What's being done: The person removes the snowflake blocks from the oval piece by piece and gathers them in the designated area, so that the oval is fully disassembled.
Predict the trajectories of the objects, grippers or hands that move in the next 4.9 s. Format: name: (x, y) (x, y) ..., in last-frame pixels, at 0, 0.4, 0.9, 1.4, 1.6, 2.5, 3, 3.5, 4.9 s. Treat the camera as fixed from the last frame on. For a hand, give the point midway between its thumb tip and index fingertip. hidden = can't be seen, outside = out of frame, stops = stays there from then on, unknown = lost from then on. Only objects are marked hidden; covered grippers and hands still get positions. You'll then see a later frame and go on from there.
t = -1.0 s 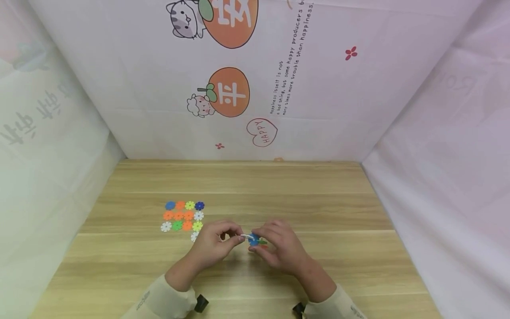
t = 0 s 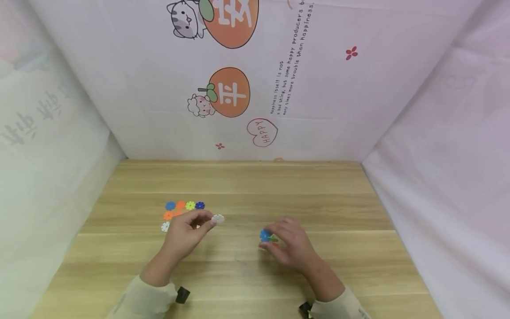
white snowflake block: (218, 219) (205, 219) (197, 222) (189, 231) (187, 233) stops
blue snowflake block: (265, 236) (265, 235) (265, 235) (265, 235) (265, 235) (265, 235) (264, 236) (262, 237) (254, 241)
linked orange and green snowflake blocks: (264, 246) (263, 248) (262, 247) (263, 247) (263, 247) (262, 248) (261, 248) (261, 247) (252, 249)
left hand: (219, 222) (206, 221) (197, 224) (189, 229) (188, 231) (187, 236) (188, 232) (202, 229) (257, 243)
right hand: (266, 239) (266, 239) (266, 238) (266, 237) (266, 238) (266, 239) (266, 238) (264, 239) (255, 244)

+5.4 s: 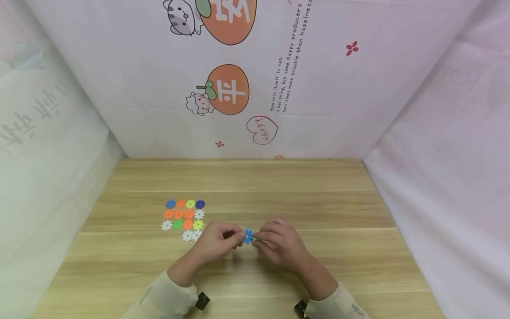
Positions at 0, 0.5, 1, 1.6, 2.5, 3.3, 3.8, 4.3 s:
blue snowflake block: (248, 237) (246, 237) (243, 240) (214, 224) (189, 226) (178, 232) stops
left hand: (250, 238) (247, 239) (243, 241) (215, 226) (191, 224) (178, 231) stops
right hand: (257, 241) (258, 242) (255, 244) (267, 240) stops

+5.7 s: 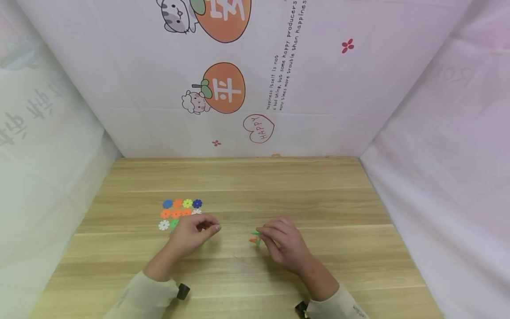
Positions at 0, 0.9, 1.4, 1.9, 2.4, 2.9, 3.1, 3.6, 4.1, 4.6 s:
green snowflake block: (255, 233) (251, 234) (249, 231) (247, 231) (226, 218) (210, 221) (205, 221) (187, 219) (169, 223) (165, 229)
white snowflake block: hidden (252, 236) (255, 235) (253, 234) (262, 230) stops
linked orange and green snowflake blocks: (255, 240) (261, 239) (265, 238) (264, 238) (273, 235) stops
left hand: (224, 228) (253, 236) (249, 233) (246, 233) (225, 222) (211, 225) (205, 225) (187, 223) (166, 225) (163, 231)

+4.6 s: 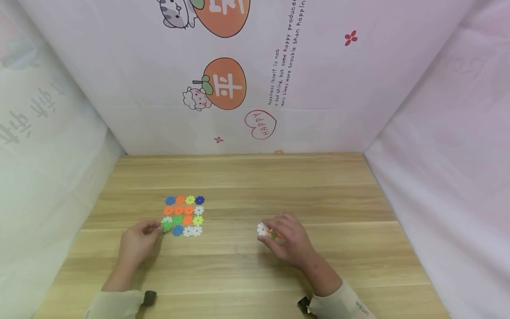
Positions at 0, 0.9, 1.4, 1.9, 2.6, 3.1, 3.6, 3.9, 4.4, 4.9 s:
white snowflake block: (261, 229) (261, 229) (261, 229) (260, 230) (259, 230) (255, 232) (251, 234) (249, 236) (247, 238) (243, 236)
linked orange and green snowflake blocks: (273, 234) (273, 234) (273, 234) (271, 235) (269, 235) (266, 237) (263, 239) (261, 240) (259, 242) (253, 240)
left hand: (166, 228) (165, 232) (164, 232) (172, 226) (196, 220) (217, 225) (235, 231) (243, 236) (249, 240) (246, 239)
right hand: (265, 230) (264, 231) (263, 231) (264, 232) (262, 231) (258, 233) (254, 236) (253, 237) stops

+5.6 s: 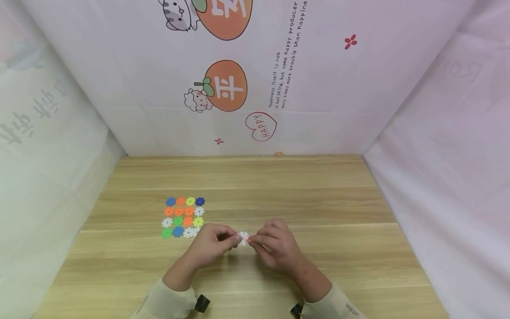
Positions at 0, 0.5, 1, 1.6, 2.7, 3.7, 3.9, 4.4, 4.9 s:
white snowflake block: (243, 238) (241, 240) (227, 230) (206, 227) (193, 233) (187, 241) stops
linked orange and green snowflake blocks: (250, 241) (249, 242) (259, 237) (265, 232) stops
left hand: (245, 241) (243, 241) (228, 233) (208, 229) (195, 233) (189, 238) stops
right hand: (254, 242) (253, 244) (261, 240) (268, 234) stops

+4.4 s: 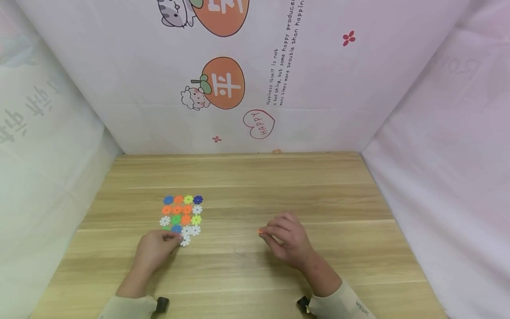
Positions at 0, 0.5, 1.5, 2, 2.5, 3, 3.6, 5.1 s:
linked orange and green snowflake blocks: (262, 230) (261, 232) (261, 232) (261, 232) (258, 231) (253, 232) (251, 236) (250, 237)
left hand: (185, 239) (185, 239) (186, 243) (188, 238) (199, 229) (219, 227) (236, 232) (245, 238)
right hand: (265, 234) (264, 234) (264, 235) (263, 235) (262, 232) (260, 233) (257, 237) (249, 240)

